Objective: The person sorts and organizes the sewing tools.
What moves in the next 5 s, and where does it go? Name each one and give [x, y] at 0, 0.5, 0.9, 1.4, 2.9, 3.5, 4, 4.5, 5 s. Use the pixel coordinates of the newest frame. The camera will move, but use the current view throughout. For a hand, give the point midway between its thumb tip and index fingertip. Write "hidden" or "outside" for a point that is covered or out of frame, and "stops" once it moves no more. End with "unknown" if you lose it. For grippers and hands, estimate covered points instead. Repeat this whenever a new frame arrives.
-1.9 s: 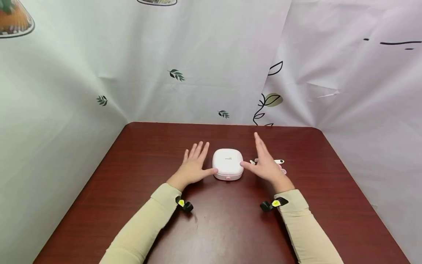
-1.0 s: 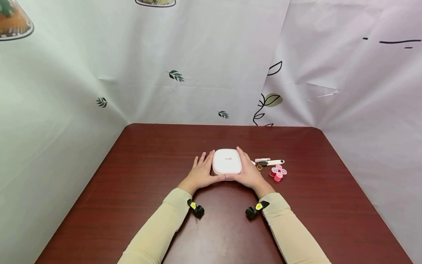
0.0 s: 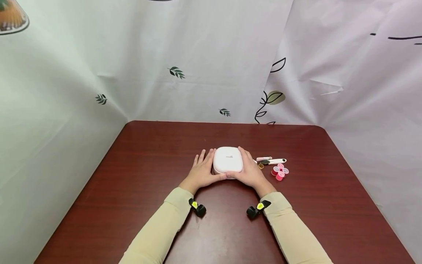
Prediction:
white hinged sewing case: [228, 162] [229, 162] [228, 162] [228, 162] [229, 154] stops
right hand: [230, 160] [229, 158] [228, 153] [228, 146] [241, 113] unknown

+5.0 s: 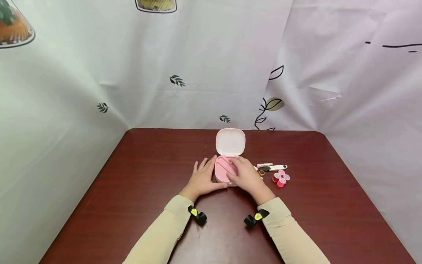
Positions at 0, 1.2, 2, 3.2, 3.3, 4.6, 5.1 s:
pink insert tray: [228, 169] [233, 163] [264, 149] stops
right hand: [225, 168] [232, 163] [264, 148] [264, 152] [263, 151] [286, 167] [286, 178]

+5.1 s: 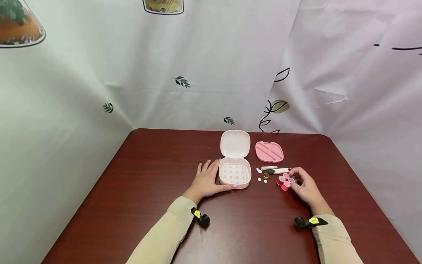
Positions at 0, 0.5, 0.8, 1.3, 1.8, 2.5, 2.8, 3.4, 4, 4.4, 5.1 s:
red thread spool: [291, 181] [292, 181] [294, 180] [288, 165] [269, 159] [248, 158] [241, 160] [233, 167] [233, 169] stops
right hand: [291, 181] [290, 182] [293, 180] [286, 163] [266, 156] [245, 158] [238, 160] [229, 167] stops

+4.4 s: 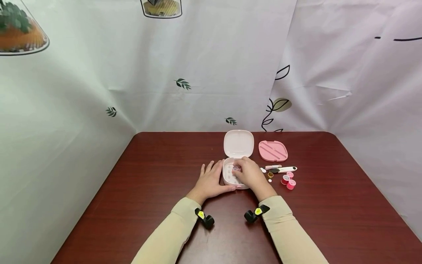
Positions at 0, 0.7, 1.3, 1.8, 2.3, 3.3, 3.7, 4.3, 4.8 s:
coral pink thread spool: [291, 185] [291, 185] [291, 185] [291, 185] hidden hidden hidden [319, 179] [316, 179]
right hand: [231, 170] [230, 167] [228, 169] [237, 166] [271, 166] [300, 180] [304, 187] [315, 180] [315, 180]

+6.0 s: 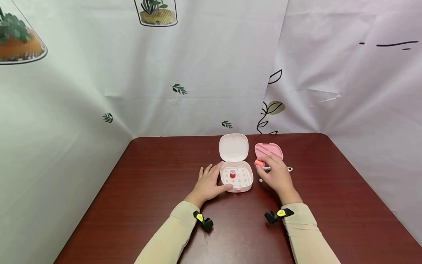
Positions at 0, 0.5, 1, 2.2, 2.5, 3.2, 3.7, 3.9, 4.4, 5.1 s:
coral pink thread spool: [260, 164] [246, 167] [241, 173] stops
pink thread spool: [284, 174] [284, 174] [284, 174] [284, 174] [284, 174] [284, 174] [284, 174] [285, 173] [284, 173] [272, 166]
right hand: [257, 164] [242, 168] [238, 173] [235, 174] [235, 173] [267, 164] [280, 169] [280, 170] [282, 172] [269, 166]

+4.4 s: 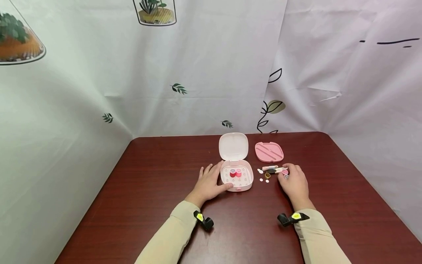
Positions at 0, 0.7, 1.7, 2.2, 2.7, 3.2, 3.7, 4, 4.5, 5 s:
pink thread spool: [285, 172] [273, 166] [238, 174] [235, 178] stops
right hand: [283, 171] [269, 166] [234, 175] [231, 180] [231, 180] [231, 179] [231, 180] [231, 180] [233, 179] [249, 171]

